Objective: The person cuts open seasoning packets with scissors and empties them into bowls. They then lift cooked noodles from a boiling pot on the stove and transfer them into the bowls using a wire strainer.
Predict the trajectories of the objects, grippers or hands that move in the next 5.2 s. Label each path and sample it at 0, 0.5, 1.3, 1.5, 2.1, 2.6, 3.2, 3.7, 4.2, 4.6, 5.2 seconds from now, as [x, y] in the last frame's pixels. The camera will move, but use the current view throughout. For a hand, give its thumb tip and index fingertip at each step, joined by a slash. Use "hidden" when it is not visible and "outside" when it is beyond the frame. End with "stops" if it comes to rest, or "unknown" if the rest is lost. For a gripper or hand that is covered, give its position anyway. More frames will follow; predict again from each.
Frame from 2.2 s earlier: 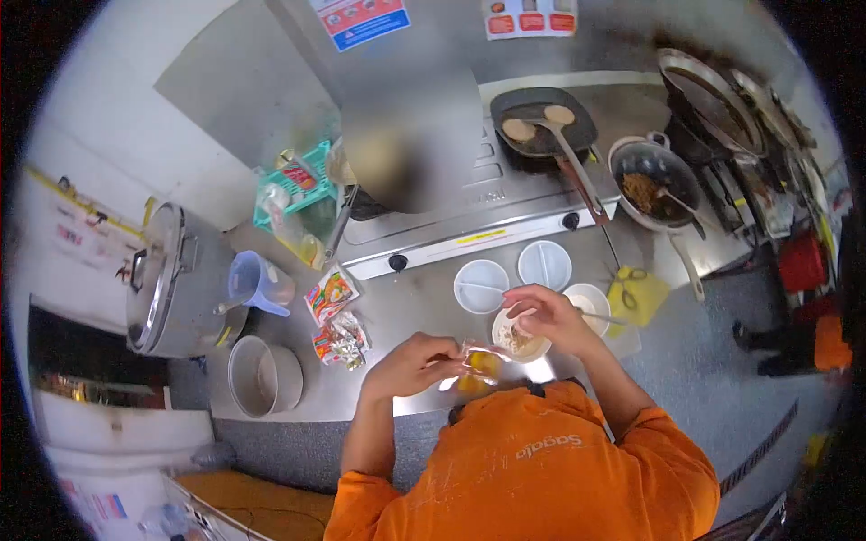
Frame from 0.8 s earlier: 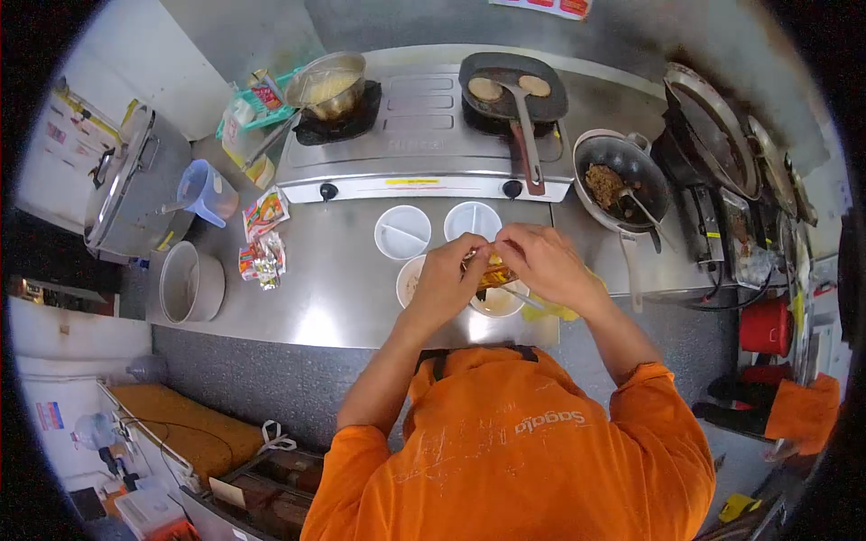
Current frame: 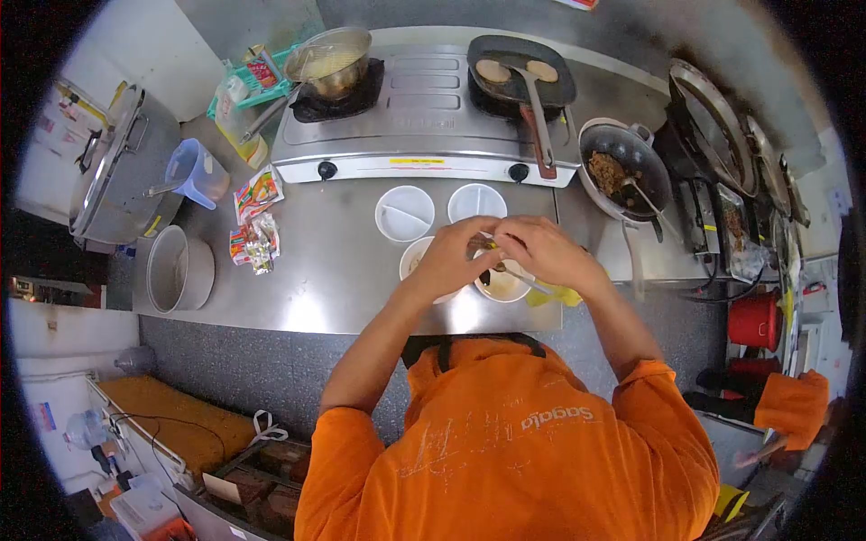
foil seasoning sachet: [487, 246] [510, 260] [496, 261] [496, 274] [514, 270] [507, 267] [512, 259] [515, 257] [504, 245] [261, 248] [255, 240]
metal fork: [526, 280] [526, 280] [526, 280] [524, 257] [540, 263] stops
left hand: [504, 249]/[500, 230] [500, 258]/[502, 250] [502, 270]/[497, 254] [491, 266]/[500, 256] [511, 270]/[518, 249] [501, 262]/[507, 255] [503, 264]/[504, 254] [505, 265]/[510, 252] [490, 243]/[492, 236] [249, 247]/[246, 244] [300, 190]/[298, 186]
right hand: [503, 238]/[506, 237] [532, 230]/[531, 234] [541, 281]/[541, 261] [551, 270]/[553, 247] [521, 272]/[520, 268] [523, 271]/[520, 256] [523, 269]/[522, 252] [522, 269]/[524, 249] [522, 257]/[529, 232] [221, 172]/[230, 134] [280, 18]/[289, 12]

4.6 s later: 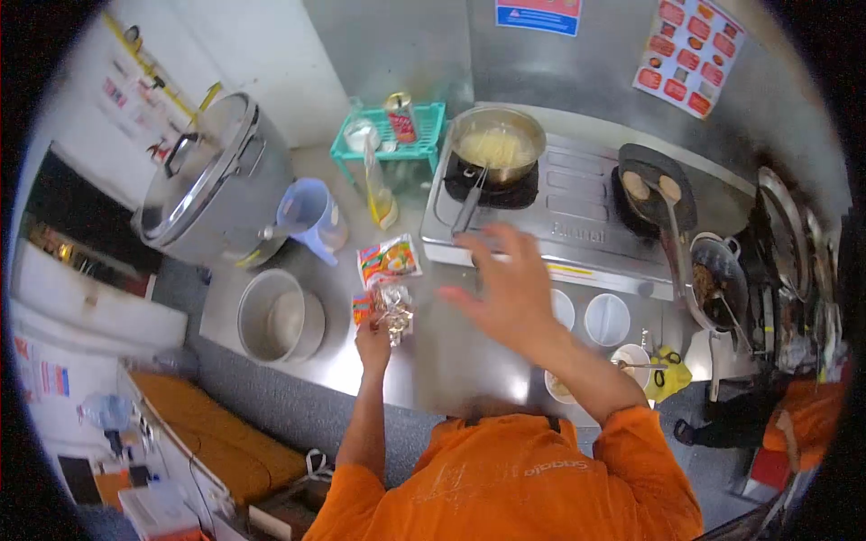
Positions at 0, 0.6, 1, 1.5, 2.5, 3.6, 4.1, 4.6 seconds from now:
wire strainer: [495, 145] [498, 135] [513, 97] [499, 128] [498, 140] [499, 144] [501, 149] [492, 139]
left hand: [385, 321]/[379, 317] [462, 281]/[457, 275] [472, 269]/[464, 273] [477, 268]/[469, 277] [477, 269]/[473, 277] [479, 262]/[477, 282] stops
right hand: [454, 286]/[470, 244] [521, 109]/[527, 104] [523, 75]/[534, 77] [488, 157]/[488, 125] [547, 125]/[556, 131] [564, 139]/[577, 139] [591, 167]/[591, 177] [543, 167]/[548, 152]

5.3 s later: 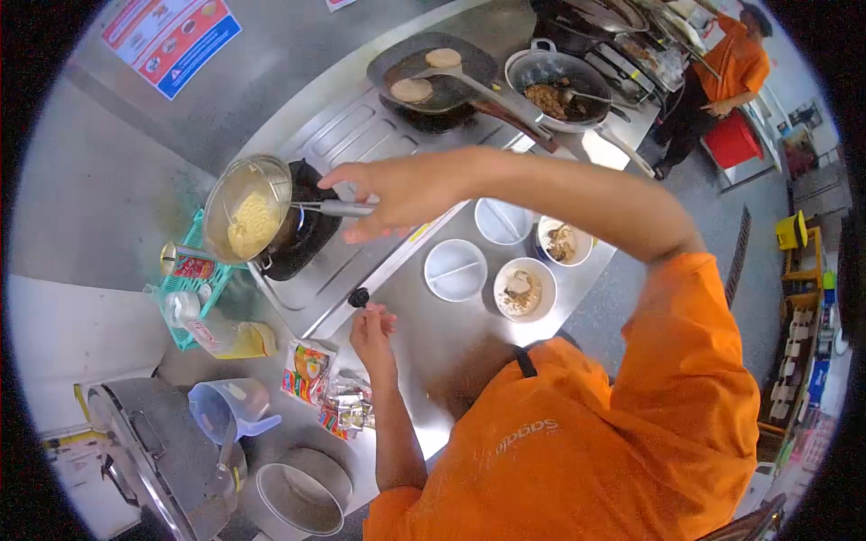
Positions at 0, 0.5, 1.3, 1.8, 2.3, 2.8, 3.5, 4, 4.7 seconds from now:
metal fork: [563, 227] [563, 227] [546, 218] [196, 251] [213, 217] [216, 220] [186, 178] [154, 253] [205, 288]
wire strainer: [253, 208] [311, 173] [250, 202] [224, 201] [215, 202] [219, 203] [212, 168] [204, 164] [243, 189]
left hand: [368, 306]/[382, 308] [577, 240]/[570, 229] [539, 217]/[533, 214] [164, 256]/[167, 264] [175, 208]/[175, 214] [188, 214]/[189, 219] [152, 179]/[152, 182] [129, 294]/[133, 293] [188, 310]/[192, 309]
right hand: [353, 246]/[333, 190] [375, 261]/[358, 196] [331, 220]/[324, 189] [289, 115]/[291, 104] [290, 127]/[294, 116] [296, 130]/[305, 125] [358, 84]/[364, 93] [373, 78]/[381, 88] [394, 139]/[396, 144]

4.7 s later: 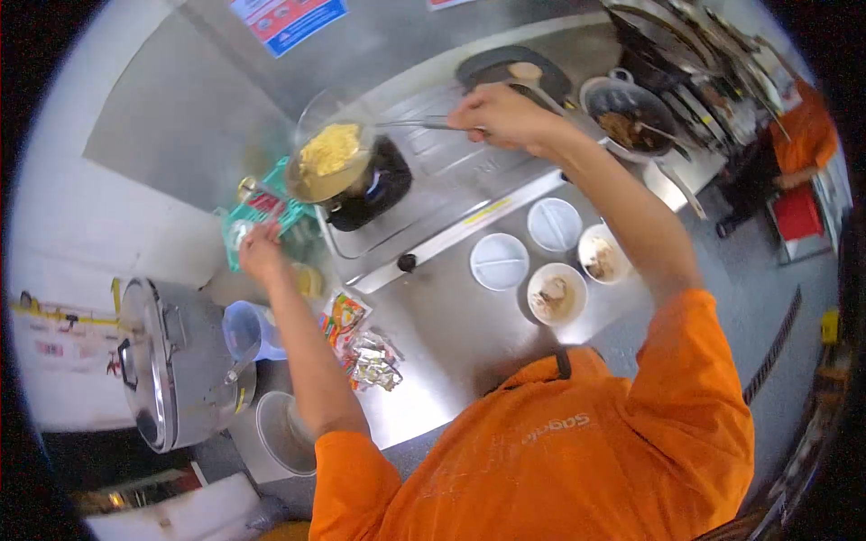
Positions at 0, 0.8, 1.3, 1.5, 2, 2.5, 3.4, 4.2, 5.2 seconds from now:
metal fork: [275, 216] [432, 285] [460, 289] [459, 287] [452, 274] [303, 263] [236, 203] hidden [288, 182]
wire strainer: [334, 134] [630, 251] [629, 252] [634, 250] [638, 235] [502, 111] [288, 155] [271, 149] [296, 153]
left hand: [255, 226]/[258, 227] [380, 305]/[380, 306] [408, 304]/[408, 303] [407, 301]/[406, 301] [397, 289]/[395, 288] [278, 303]/[280, 302] [221, 213]/[216, 217] [289, 180]/[287, 180] [281, 168]/[276, 166]
right hand: [459, 122]/[461, 127] [703, 349]/[706, 337] [682, 355]/[687, 338] [683, 354]/[688, 338] [690, 359]/[696, 344] [673, 252]/[675, 231] [379, 120]/[358, 109] [325, 147]/[315, 132] [361, 83]/[366, 77]

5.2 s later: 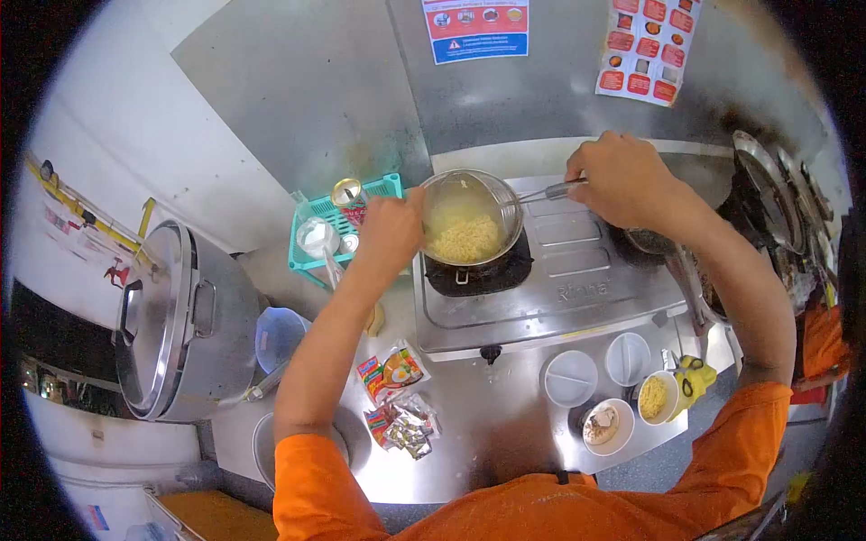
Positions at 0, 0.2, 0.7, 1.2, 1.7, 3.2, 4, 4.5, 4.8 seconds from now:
metal fork: [425, 230] [430, 231] [435, 185] [392, 207] [360, 250] [460, 405] [476, 484] [457, 472] [468, 472]
wire strainer: [468, 216] [472, 215] [471, 217] [465, 220] [475, 190] [500, 218] [497, 225] [541, 258] [646, 353]
left hand: [423, 209]/[417, 204] [403, 208]/[396, 206] [410, 185]/[408, 188] [359, 223]/[356, 227] [307, 284]/[316, 286] [499, 365]/[490, 357] [468, 464]/[467, 437] [442, 481]/[441, 460] [438, 475]/[439, 456]
right hand: [585, 186]/[588, 178] [581, 192]/[586, 185] [601, 188]/[604, 183] [610, 222]/[615, 231] [643, 234]/[644, 247] [621, 266]/[620, 279] [610, 268]/[614, 284] [654, 314]/[651, 318] [722, 459]/[719, 451]

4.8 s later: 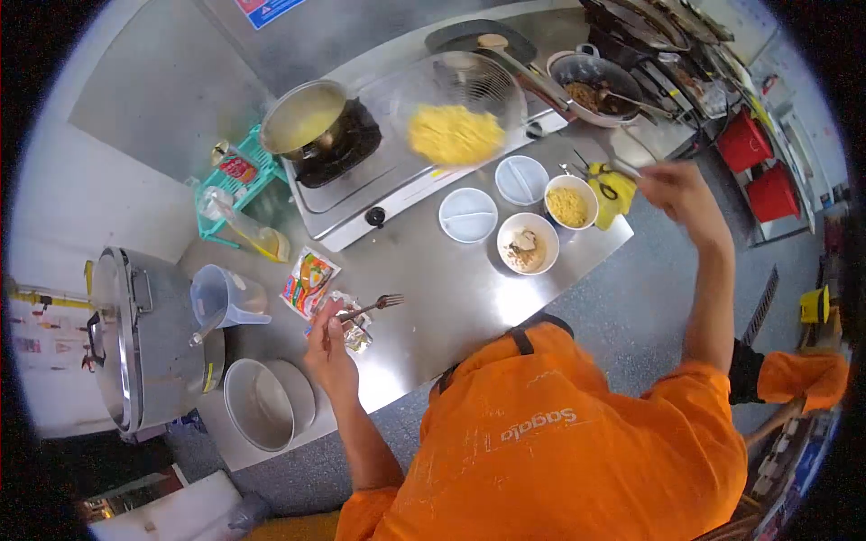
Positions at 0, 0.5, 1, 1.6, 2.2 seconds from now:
metal fork: [365, 308] [412, 267] [474, 258] [475, 259] [386, 282]
wire strainer: [457, 111] [547, 232] [539, 229] [540, 223] [297, 88]
left hand: [334, 318]/[331, 301] [375, 267]/[377, 251] [442, 267]/[441, 251] [448, 269]/[446, 254] [352, 311]/[353, 299]
right hand: [640, 185]/[635, 184] [654, 318]/[656, 302] [650, 309]/[655, 294] [655, 311]/[662, 300] [474, 114]/[486, 98]

